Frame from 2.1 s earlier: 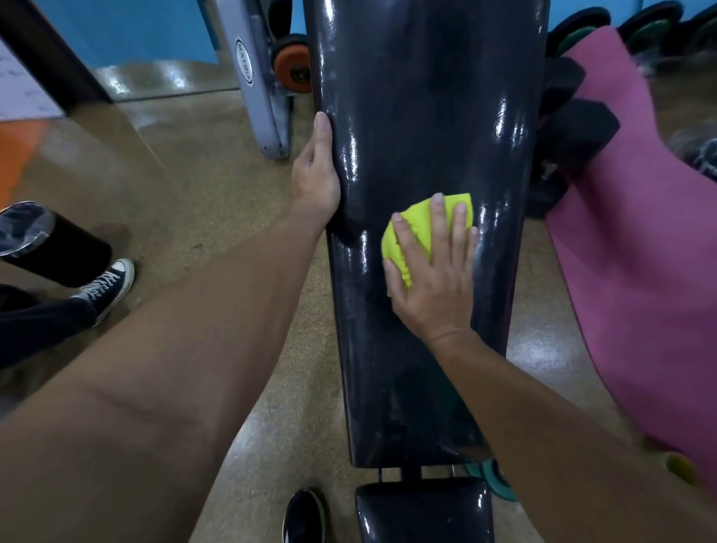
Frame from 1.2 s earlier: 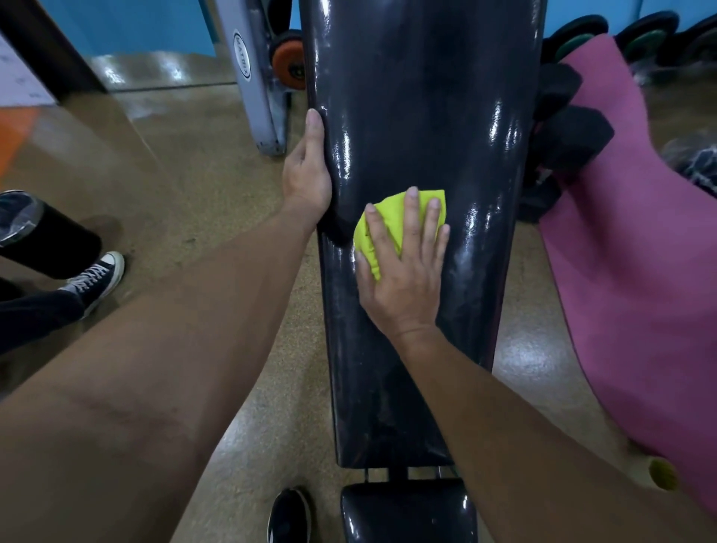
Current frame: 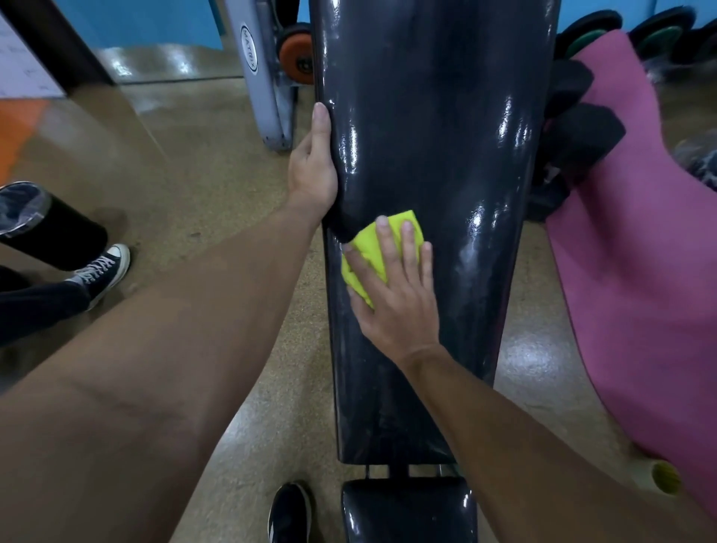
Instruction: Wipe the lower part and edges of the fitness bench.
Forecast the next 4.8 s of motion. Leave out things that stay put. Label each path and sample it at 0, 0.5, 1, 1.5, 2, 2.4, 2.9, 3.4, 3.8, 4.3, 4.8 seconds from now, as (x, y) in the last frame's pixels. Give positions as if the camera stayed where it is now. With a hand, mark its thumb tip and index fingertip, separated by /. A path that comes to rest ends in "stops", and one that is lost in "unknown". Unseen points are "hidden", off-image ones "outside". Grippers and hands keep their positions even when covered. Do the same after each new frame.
yellow cleaning cloth: (382, 254) (456, 252) (463, 256) (470, 269) (474, 277) (462, 279) (483, 277) (486, 269) (483, 282) (478, 287) (475, 292)
left hand: (323, 111)/(346, 130) (327, 125)/(344, 147) (327, 159)/(349, 179) (329, 156)/(353, 182) (329, 155)/(355, 184) (329, 157)/(355, 185) (328, 157)/(354, 185) (329, 157)/(354, 187) (337, 173)/(361, 197) (334, 219)/(356, 237) (330, 222)/(349, 252)
right hand: (358, 275)/(357, 238) (418, 260)/(433, 222) (421, 264)/(439, 227) (431, 279)/(451, 240) (436, 282)/(457, 247) (427, 293)/(441, 253) (450, 285)/(468, 249) (453, 273)/(478, 238) (450, 288)/(471, 253) (442, 293)/(463, 257) (437, 298)/(461, 263)

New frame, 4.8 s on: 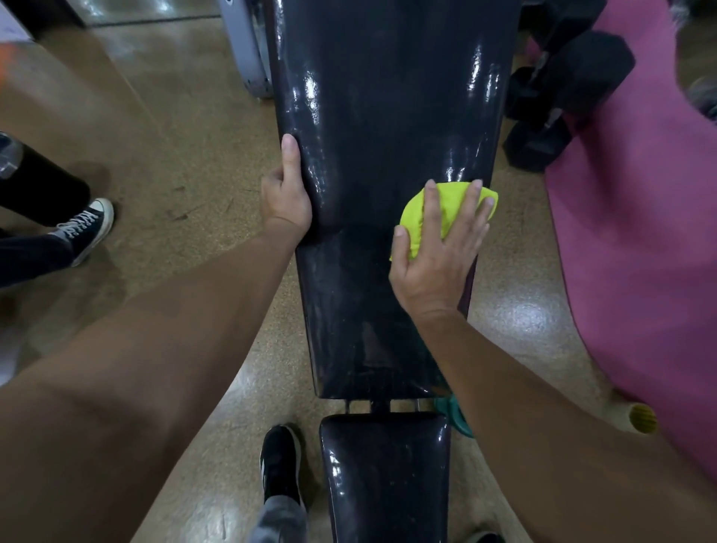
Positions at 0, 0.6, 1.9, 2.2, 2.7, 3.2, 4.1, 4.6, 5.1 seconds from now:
yellow cleaning cloth: (445, 217) (442, 246) (447, 251) (435, 262) (434, 253) (421, 253) (392, 255) (355, 251) (337, 269)
right hand: (405, 224)/(432, 186) (407, 256)/(425, 218) (413, 257)/(436, 221) (400, 272)/(420, 235) (400, 270)/(414, 231) (388, 271)/(398, 231) (360, 269)/(370, 229) (323, 270)/(327, 230) (309, 293)/(305, 255)

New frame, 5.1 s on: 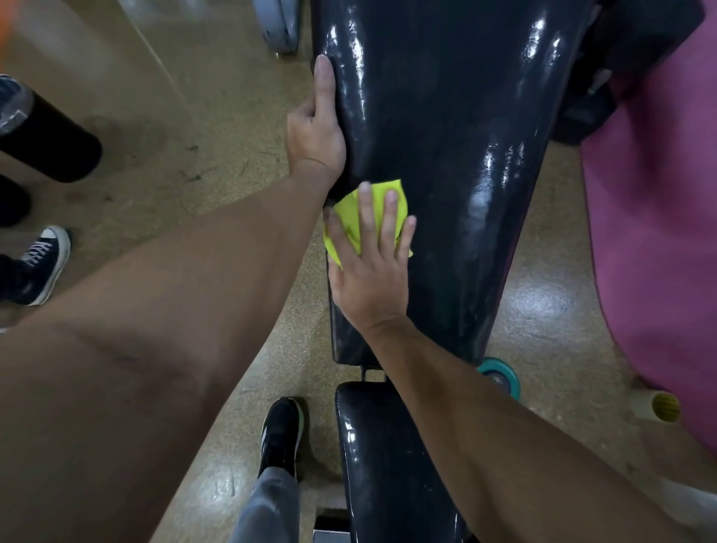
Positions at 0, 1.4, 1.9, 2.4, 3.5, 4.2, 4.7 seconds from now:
yellow cleaning cloth: (367, 222) (474, 244) (486, 251) (480, 258) (476, 270) (472, 276) (474, 268)
left hand: (324, 65)/(346, 118) (337, 125)/(358, 143) (335, 131)/(353, 150) (333, 134)/(350, 173) stops
right hand: (335, 247)/(334, 204) (434, 253)/(460, 214) (449, 260)/(471, 223) (445, 262)/(470, 226) (441, 277)/(463, 241) (435, 287)/(455, 249) (439, 273)/(463, 237)

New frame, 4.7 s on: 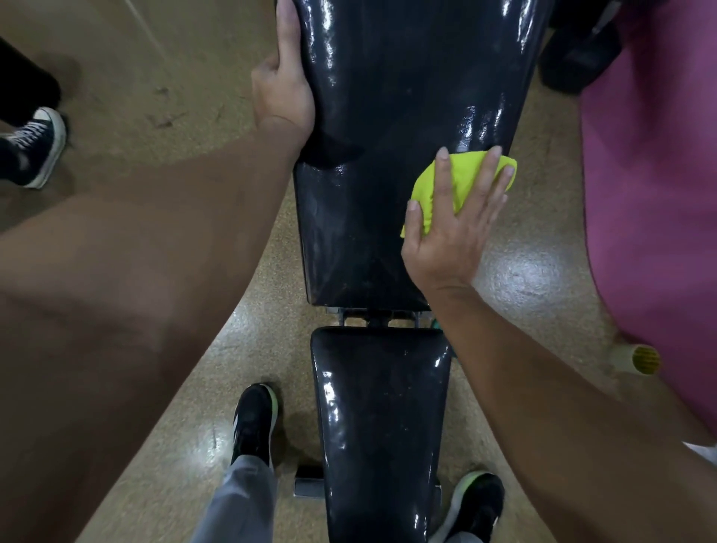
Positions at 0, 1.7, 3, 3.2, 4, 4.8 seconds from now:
yellow cleaning cloth: (458, 189) (456, 205) (459, 211) (416, 213) (392, 206) (358, 206)
left hand: (291, 14)/(313, 74) (296, 67)/(309, 94) (297, 87)/(329, 112) (296, 87)/(326, 112) (298, 83)/(327, 111) (284, 84)/(306, 89)
right hand: (419, 196)/(447, 154) (414, 211)/(444, 171) (422, 215)/(454, 177) (376, 227)/(394, 183) (351, 218)/(368, 174) (324, 224)/(327, 182)

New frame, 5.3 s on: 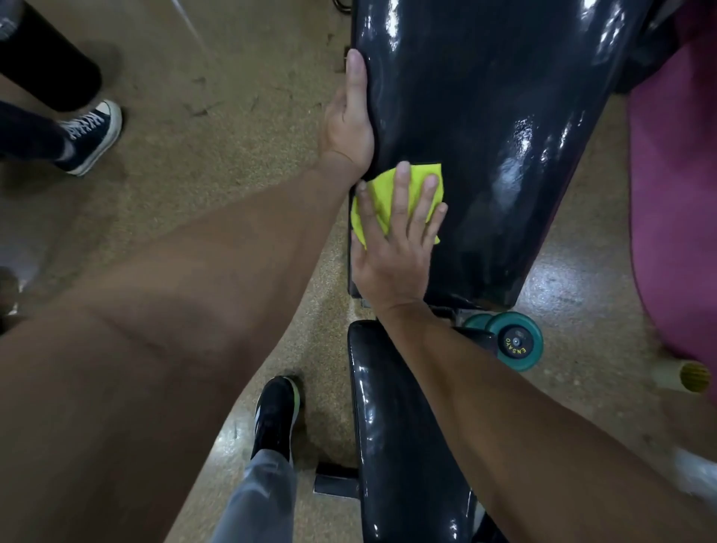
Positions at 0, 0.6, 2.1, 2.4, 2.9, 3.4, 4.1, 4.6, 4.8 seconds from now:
yellow cleaning cloth: (397, 205) (451, 220) (494, 272) (491, 261) (479, 260) (482, 278) (489, 281) (453, 271) (462, 270)
left hand: (356, 56)/(369, 70) (360, 60)/(392, 85) (361, 126)/(380, 130) (357, 129)/(385, 133) (348, 130)/(381, 131) (349, 128)/(379, 131) (353, 128)/(388, 137) (355, 125)/(376, 127) (355, 125)/(376, 129)
right hand: (363, 223)/(369, 180) (407, 231)/(429, 190) (456, 281)/(477, 245) (455, 262)/(489, 231) (438, 266)/(464, 231) (440, 285)/(468, 251) (452, 276)/(494, 253) (417, 285)/(435, 248) (433, 288)/(438, 250)

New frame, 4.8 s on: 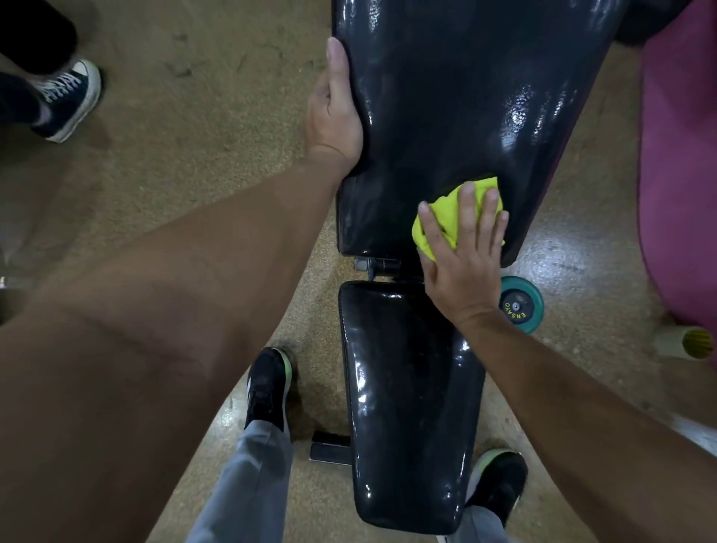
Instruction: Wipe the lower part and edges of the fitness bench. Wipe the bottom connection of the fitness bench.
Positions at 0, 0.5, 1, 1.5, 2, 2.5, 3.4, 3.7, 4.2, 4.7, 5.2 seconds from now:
yellow cleaning cloth: (458, 219) (416, 213) (382, 225) (401, 233) (456, 244) (489, 257) (466, 298) (456, 303) (455, 297) (460, 299) (412, 301)
left hand: (335, 38)/(363, 56) (333, 48)/(367, 58) (338, 49)/(372, 60) (341, 43)/(372, 63) (335, 50)/(374, 73) (334, 54)/(377, 76) (360, 274)/(364, 285) (352, 270)/(356, 277) (350, 273)/(359, 280) (345, 275)/(365, 292) (342, 281)/(373, 300)
right hand: (427, 241)/(433, 197) (396, 234)/(387, 192) (373, 247)/(346, 213) (393, 254)/(362, 225) (452, 267)/(423, 235) (476, 251)/(522, 235) (447, 304)/(452, 283) (439, 314)/(444, 291) (432, 299)/(442, 285) (424, 300)/(439, 279) (382, 313)/(391, 284)

